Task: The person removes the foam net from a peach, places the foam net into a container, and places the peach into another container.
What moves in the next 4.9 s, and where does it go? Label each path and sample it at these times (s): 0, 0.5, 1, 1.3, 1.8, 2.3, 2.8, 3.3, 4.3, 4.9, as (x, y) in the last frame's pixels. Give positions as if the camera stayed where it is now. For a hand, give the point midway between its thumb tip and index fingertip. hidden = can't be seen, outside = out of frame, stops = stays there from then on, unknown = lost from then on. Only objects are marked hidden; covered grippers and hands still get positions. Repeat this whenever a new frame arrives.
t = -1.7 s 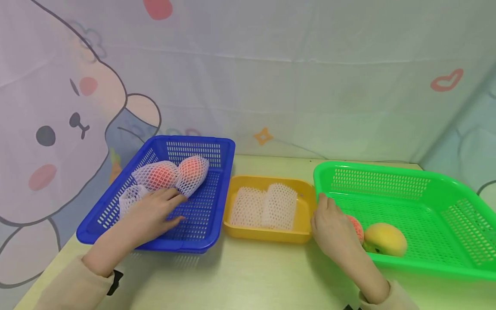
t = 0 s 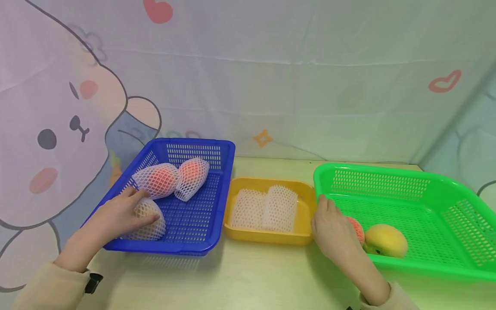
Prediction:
yellow peach: (146, 219) (147, 220) (149, 222) (149, 222) (149, 219) (154, 215) (159, 213) (166, 210) (181, 198) (193, 197)
white foam net: (146, 220) (149, 221) (151, 223) (151, 224) (149, 221) (153, 217) (159, 215) (164, 212) (178, 200) (188, 199)
left hand: (161, 202) (163, 211) (164, 216) (163, 218) (163, 211) (169, 206) (174, 206) (177, 202) (192, 190) (204, 191)

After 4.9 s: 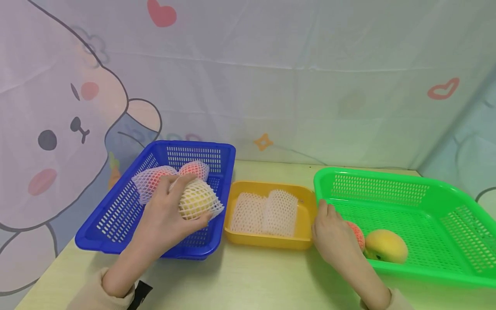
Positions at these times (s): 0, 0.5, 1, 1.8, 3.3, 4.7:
yellow peach: (195, 200) (207, 204) (220, 204) (241, 213) (253, 227) (253, 224)
white foam net: (198, 201) (211, 204) (223, 205) (245, 213) (260, 228) (259, 227)
left hand: (205, 194) (217, 197) (230, 197) (249, 207) (262, 219) (261, 216)
right hand: (315, 208) (315, 209) (315, 208) (315, 209) (284, 227) (271, 227)

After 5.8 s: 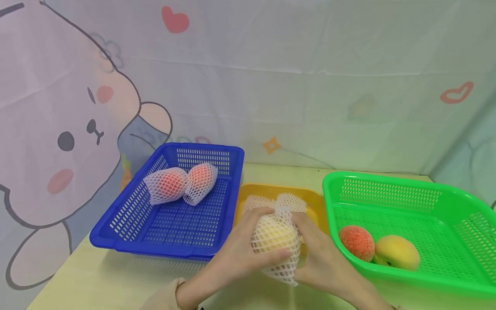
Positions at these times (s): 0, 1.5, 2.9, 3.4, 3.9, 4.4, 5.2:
yellow peach: (275, 239) (278, 234) (291, 228) (293, 226) (297, 223) (301, 223) (305, 219)
white foam net: (276, 246) (276, 241) (281, 232) (282, 230) (284, 228) (275, 221) (266, 215)
left hand: (276, 224) (275, 222) (266, 215) (263, 215) (260, 212) (251, 205) (245, 198)
right hand: (276, 241) (280, 238) (288, 226) (288, 225) (290, 223) (295, 219) (295, 216)

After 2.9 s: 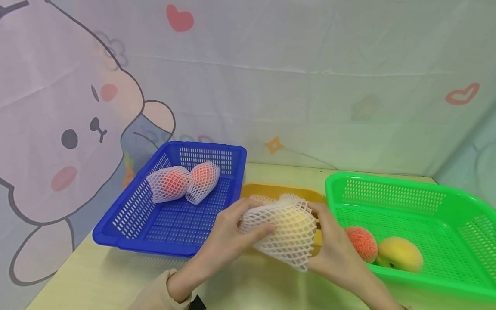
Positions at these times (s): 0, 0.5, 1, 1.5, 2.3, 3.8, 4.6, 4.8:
yellow peach: (293, 228) (295, 226) (299, 223) (303, 223) (308, 220) (322, 218) (335, 222) (340, 219)
white foam net: (283, 232) (284, 230) (286, 228) (277, 221) (268, 215) (264, 205) (270, 206) (271, 207)
left hand: (268, 215) (265, 215) (262, 212) (253, 204) (247, 197) (243, 195) (249, 201) (249, 204)
right hand: (290, 227) (290, 225) (293, 224) (297, 219) (298, 216) (313, 216) (324, 220) (330, 218)

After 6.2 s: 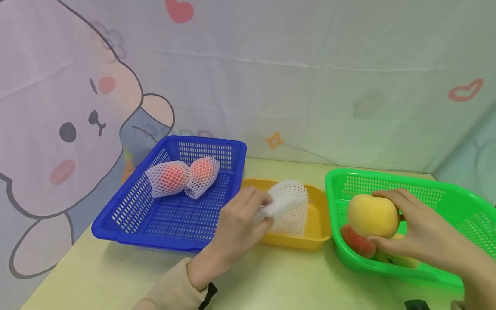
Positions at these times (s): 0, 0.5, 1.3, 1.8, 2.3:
yellow peach: (373, 217) (379, 224) (388, 225) (401, 226) (413, 225)
white foam net: (284, 200) (288, 202) (306, 203) (308, 200) (311, 199)
left hand: (266, 205) (276, 209) (299, 208) (306, 204) (315, 203)
right hand: (360, 216) (367, 220) (374, 222) (388, 224) (400, 221)

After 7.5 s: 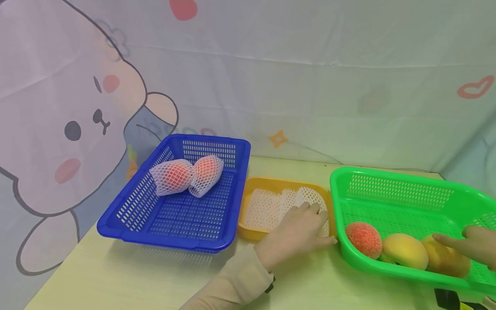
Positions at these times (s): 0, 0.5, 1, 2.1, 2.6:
left hand: (324, 227) (321, 224) (317, 219) (313, 208) (314, 207)

